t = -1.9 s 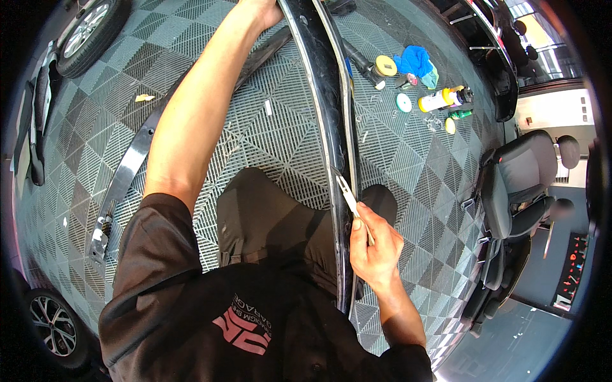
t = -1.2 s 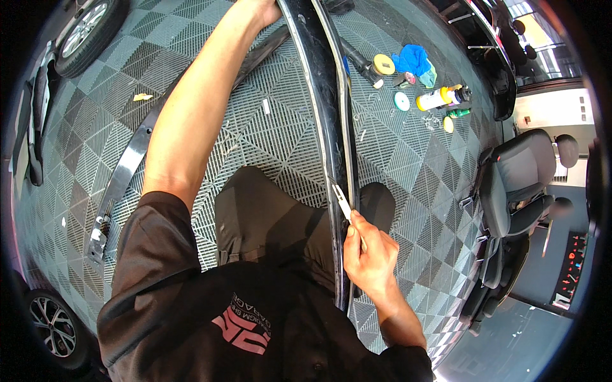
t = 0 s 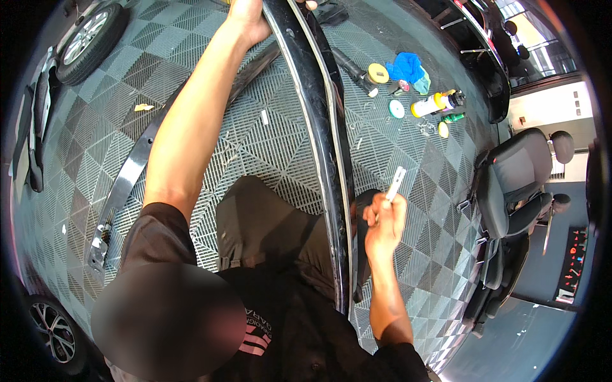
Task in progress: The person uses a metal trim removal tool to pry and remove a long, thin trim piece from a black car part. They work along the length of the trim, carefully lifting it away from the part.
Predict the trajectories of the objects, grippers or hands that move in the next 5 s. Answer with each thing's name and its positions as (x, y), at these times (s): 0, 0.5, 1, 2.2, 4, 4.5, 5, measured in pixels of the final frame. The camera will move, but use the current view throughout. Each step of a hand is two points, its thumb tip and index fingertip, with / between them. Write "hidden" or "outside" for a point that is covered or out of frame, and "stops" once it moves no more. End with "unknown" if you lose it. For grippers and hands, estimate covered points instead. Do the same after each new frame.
long glossy black car part: (323, 124) (325, 117) (297, 126) (316, 120) (319, 107) (382, 117) (385, 121)
slim metal blade tool: (394, 187) (369, 196) (357, 199) (368, 191) (376, 209) (407, 210) (405, 227)
thin silvery trim strip: hidden hidden (300, 182) (250, 103) (255, 25) hidden hidden
left hand: outside (233, 9)/(272, 18) (309, 179)/(297, 187) (221, 73)/(208, 71) (234, 10)/(226, 7) (233, 84)/(237, 82) (359, 115)/(362, 110)
right hand: (377, 206)/(381, 202) (336, 206)/(363, 198) (317, 210)/(351, 209) (332, 198)/(362, 205) (344, 221)/(365, 222) (377, 215)/(388, 223) (375, 230)/(385, 236)

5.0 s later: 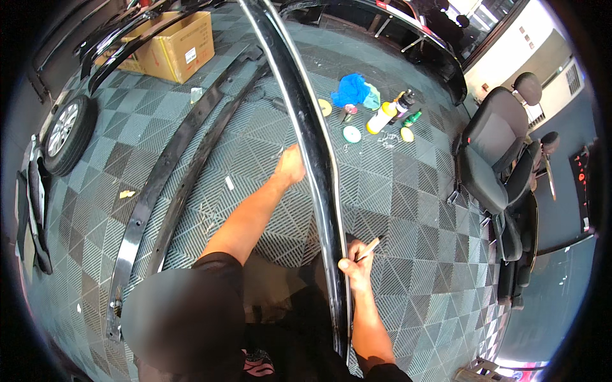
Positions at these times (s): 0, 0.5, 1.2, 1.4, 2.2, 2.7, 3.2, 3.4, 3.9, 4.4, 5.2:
long glossy black car part: (318, 158) (324, 142) (287, 139) (286, 151) (279, 141) (275, 142) (274, 142) (271, 141) (273, 141) (272, 135) (278, 142)
slim metal blade tool: (369, 248) (372, 251) (357, 256) (364, 221) (244, 93) (236, 92) (236, 91) (235, 93) (240, 99) (244, 108) (252, 121)
left hand: (308, 158)/(310, 152) (339, 142)/(341, 133) (200, 25)/(243, 10) (193, 38)/(227, 22) (180, 35)/(219, 16) (171, 36)/(210, 15) (174, 35)/(214, 15) (175, 33)/(216, 16) (180, 34)/(221, 19) stops
right hand: (336, 260)/(354, 263) (341, 262)/(358, 266) (330, 271)/(350, 269) (367, 229)/(359, 235) (253, 101)/(256, 90) (246, 100)/(249, 89) (246, 97)/(247, 91) (245, 101)/(248, 97) (251, 109)/(257, 107) (257, 123)/(259, 117) (265, 136)/(265, 130)

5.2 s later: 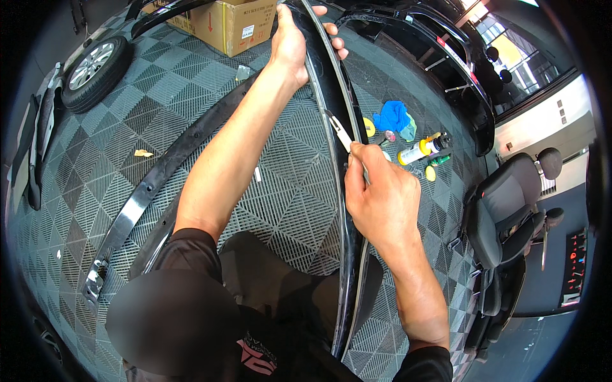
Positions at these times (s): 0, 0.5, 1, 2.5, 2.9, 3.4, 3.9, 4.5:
long glossy black car part: (343, 160) (344, 172) (350, 163) (355, 168) (352, 171) (352, 176) (350, 177) (354, 172)
slim metal blade tool: (345, 140) (348, 159) (351, 178) (355, 201) (355, 217) (355, 231) (413, 237) (415, 202)
left hand: (276, 8)/(326, 13) (283, 2)/(323, 13) (281, 1)/(322, 14) outside/(326, 8) outside/(324, 9) outside/(323, 11) outside/(318, 10) (279, 25)/(308, 37)
right hand: (354, 161)/(357, 155) (356, 181)/(358, 172) (358, 199)/(360, 189) (361, 219)/(365, 212) (359, 232)/(364, 226) (358, 245)/(363, 239) (397, 254)/(411, 240) (354, 218)/(384, 200)

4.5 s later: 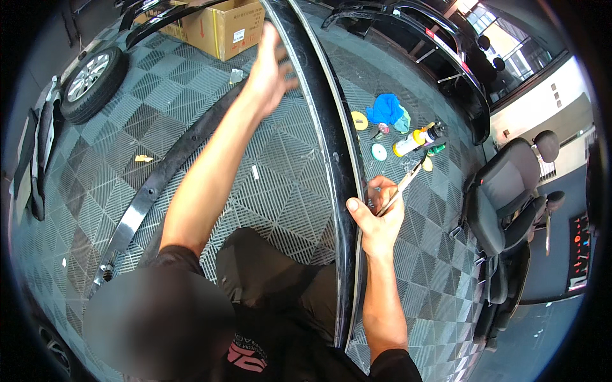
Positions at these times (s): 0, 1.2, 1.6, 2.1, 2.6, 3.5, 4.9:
long glossy black car part: (343, 158) (333, 166) (322, 157) (312, 160) (361, 160) (368, 163) (282, 159)
slim metal blade tool: (404, 183) (393, 190) (387, 190) (378, 193) (414, 199) (413, 213) (293, 95)
thin silvery trim strip: hidden (224, 83) (265, 102) (256, 100) hidden hidden hidden
left hand: (265, 27)/(294, 37) (152, 76)/(155, 94) (259, 92)/(250, 81) (261, 96)/(252, 94) (213, 115)/(211, 111) (330, 107)/(328, 106) (197, 43)/(256, 47)
right hand: (346, 201)/(374, 184) (342, 207)/(374, 208) (335, 209)/(361, 199) (327, 214)/(351, 198) (367, 216)/(392, 218) (374, 230)/(396, 232) (293, 121)/(303, 110)

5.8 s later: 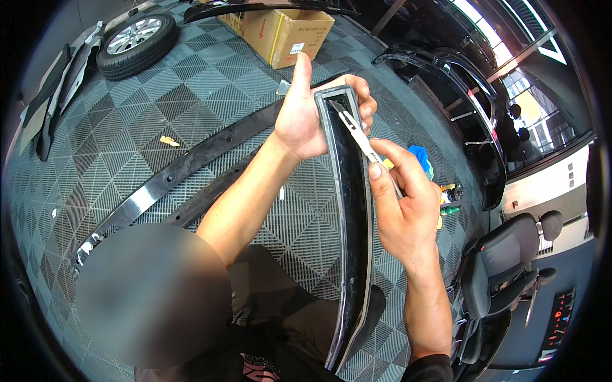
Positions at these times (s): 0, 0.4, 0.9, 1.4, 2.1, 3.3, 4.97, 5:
long glossy black car part: (355, 205) (352, 206) (350, 205) (347, 211) (349, 215) (344, 214) (340, 223) (340, 224)
slim metal blade tool: (364, 145) (358, 143) (355, 142) (349, 146) (350, 148) (344, 156) (347, 186) (347, 186)
left hand: (296, 54)/(363, 94) (294, 52)/(358, 96) (298, 44)/(356, 99) (347, 74)/(357, 127) (365, 118)/(360, 140) (362, 123)/(355, 145) (358, 133)/(351, 150) (359, 134)/(352, 151)
right hand: (376, 168)/(378, 145) (371, 163)/(370, 141) (367, 164)/(366, 142) (362, 168)/(361, 147) (362, 167)/(361, 148) (359, 173)/(355, 158) (358, 207)/(356, 189) (358, 208)/(356, 190)

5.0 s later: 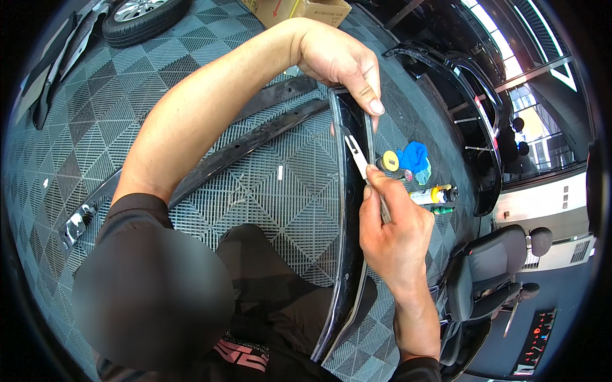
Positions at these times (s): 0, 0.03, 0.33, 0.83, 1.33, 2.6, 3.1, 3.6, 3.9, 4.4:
slim metal blade tool: (363, 167) (363, 167) (361, 169) (360, 180) (360, 194) (359, 228) (356, 239) (354, 247) (353, 252) (416, 253)
right hand: (372, 190)/(372, 172) (372, 191)/(372, 173) (370, 194)/(372, 175) (368, 205)/(371, 187) (367, 218)/(368, 201) (363, 249)/(365, 234) (359, 258)/(364, 243) (358, 266)/(361, 251) (356, 271)/(361, 255) (402, 267)/(402, 259)

